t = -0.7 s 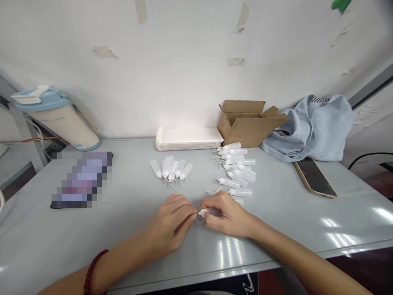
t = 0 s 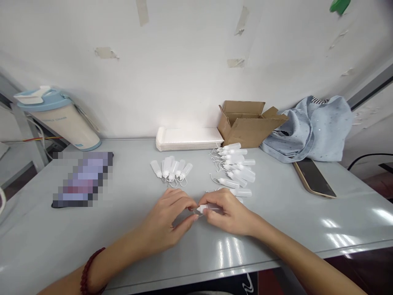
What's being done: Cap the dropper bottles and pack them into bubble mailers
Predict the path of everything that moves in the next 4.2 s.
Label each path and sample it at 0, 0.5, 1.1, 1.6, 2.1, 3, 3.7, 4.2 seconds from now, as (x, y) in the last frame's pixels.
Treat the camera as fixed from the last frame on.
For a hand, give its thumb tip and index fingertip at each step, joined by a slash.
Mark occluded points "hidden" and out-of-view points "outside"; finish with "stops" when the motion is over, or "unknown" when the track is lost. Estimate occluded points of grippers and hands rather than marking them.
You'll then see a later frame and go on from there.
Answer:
small translucent dropper bottle with white cap: (206, 209) (204, 197) (157, 167) (160, 169) stops
small translucent dropper bottle with white cap: (235, 200) (235, 200) (235, 200) (231, 201) (214, 211) (215, 218) stops
left hand: (194, 214)/(198, 214) (187, 199)/(191, 204) (158, 178)/(155, 188) (169, 181)/(160, 198) (193, 207)/(196, 209) (193, 205)/(190, 217) (196, 208)/(194, 221) (196, 209)/(194, 222)
right hand: (206, 212)/(199, 217) (205, 201)/(202, 199) (225, 186)/(224, 190) (231, 204)/(232, 202) (215, 217)/(225, 218) (216, 225)/(222, 224) (213, 221)/(220, 223) (212, 222)/(222, 222)

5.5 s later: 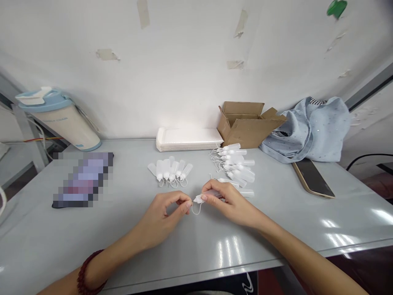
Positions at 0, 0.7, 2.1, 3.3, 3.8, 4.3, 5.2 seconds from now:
small translucent dropper bottle with white cap: hidden hidden hidden hidden (229, 184) (214, 192) (212, 192)
left hand: (190, 202)/(189, 216) (191, 205)/(193, 207) (187, 200)/(192, 203) (173, 183)/(175, 186) (177, 187)/(180, 192) (185, 195)/(189, 188) (192, 207)/(193, 213)
right hand: (201, 196)/(204, 201) (201, 197)/(201, 198) (203, 190)/(204, 199) (226, 179)/(224, 180) (223, 184)/(219, 186) (210, 188)/(203, 195) (207, 191)/(202, 196)

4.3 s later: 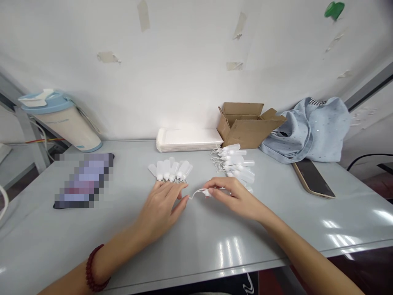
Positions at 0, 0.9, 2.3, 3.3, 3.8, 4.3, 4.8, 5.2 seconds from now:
small translucent dropper bottle with white cap: (214, 193) (212, 193) (209, 203) (203, 195) (201, 197) (200, 199) (200, 196) (199, 194)
left hand: (185, 196)/(189, 189) (192, 208)/(193, 213) (192, 204)/(194, 214) (184, 192)/(183, 204) (185, 194)/(184, 207) (185, 196)/(183, 209) (186, 193)/(183, 204) (183, 191)/(181, 202)
right hand: (210, 189)/(203, 196) (207, 191)/(202, 196) (202, 200)/(196, 195) (201, 196)/(197, 198) (201, 195)/(196, 200) (199, 198)/(196, 205) (201, 195)/(195, 200) (203, 193)/(198, 202)

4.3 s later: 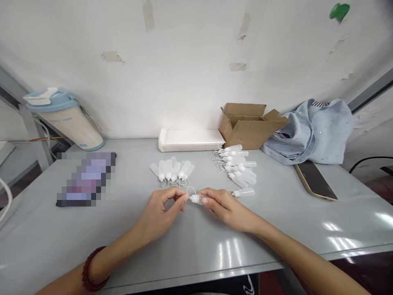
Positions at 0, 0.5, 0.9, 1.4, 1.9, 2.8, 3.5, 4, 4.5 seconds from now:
small translucent dropper bottle with white cap: (202, 199) (202, 196) (201, 194) (202, 196) (202, 198) (177, 163) (180, 164) stops
small translucent dropper bottle with white cap: (244, 193) (244, 193) (244, 193) (244, 193) (244, 193) (242, 193) (220, 200) (218, 199) (216, 194)
left hand: (187, 196)/(184, 209) (187, 193)/(185, 204) (185, 191)/(183, 202) (188, 193)/(184, 207) (187, 196)/(185, 210) (173, 178)/(171, 182) (190, 202)/(194, 189) (189, 198)/(188, 206) (189, 198)/(193, 203)
right hand: (201, 198)/(197, 205) (202, 195)/(197, 200) (205, 193)/(200, 202) (205, 195)/(199, 202) (203, 195)/(198, 203) (236, 188)/(240, 186) (222, 205)/(217, 202) (216, 195)/(213, 204) (209, 192)/(207, 199)

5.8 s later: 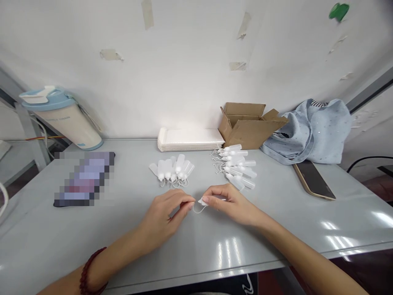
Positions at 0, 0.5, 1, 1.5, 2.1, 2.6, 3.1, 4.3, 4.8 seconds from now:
small translucent dropper bottle with white cap: (211, 202) (210, 203) (210, 202) (209, 205) (210, 206) (211, 207) (172, 158) (175, 163) (175, 163)
small translucent dropper bottle with white cap: (236, 181) (236, 181) (236, 181) (236, 181) (236, 181) (236, 181) hidden (222, 188) (214, 202)
left hand: (191, 203)/(195, 208) (192, 204)/(195, 213) (190, 198)/(191, 215) (193, 203)/(191, 216) (189, 196)/(192, 218) (191, 211)/(189, 222) (166, 170)/(164, 179) (181, 187)/(174, 200) (190, 200)/(193, 206)
right hand: (203, 197)/(202, 208) (201, 201)/(199, 211) (202, 200)/(199, 209) (200, 204)/(198, 212) (200, 207)/(198, 214) (199, 211)/(201, 210) (227, 168)/(227, 166) (225, 193)/(230, 194) (220, 208)/(225, 210)

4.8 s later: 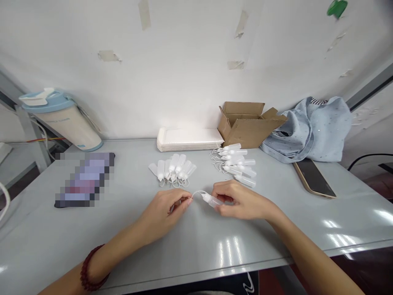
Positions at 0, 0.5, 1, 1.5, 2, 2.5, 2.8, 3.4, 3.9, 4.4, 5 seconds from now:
small translucent dropper bottle with white cap: (213, 202) (212, 208) (212, 210) (212, 211) (212, 211) (210, 211) (208, 197) (207, 199) (208, 199) (208, 201) (182, 190)
left hand: (190, 199)/(193, 206) (194, 199)/(195, 215) (194, 200)/(196, 213) (194, 201)/(196, 214) (194, 202)/(192, 218) (194, 203)/(189, 219) (191, 199)/(192, 209) (191, 199)/(188, 211) (191, 199)/(189, 214) (191, 204)/(189, 215) (169, 196)/(163, 207)
right hand: (219, 207)/(225, 209) (221, 214)/(228, 215) (220, 216)/(228, 217) (218, 215)/(228, 216) (216, 216)/(229, 215) (211, 217)/(226, 215) (208, 200)/(209, 205) (205, 201)/(205, 207) (205, 202)/(206, 206) (205, 203)/(207, 209) (222, 176)/(223, 176)

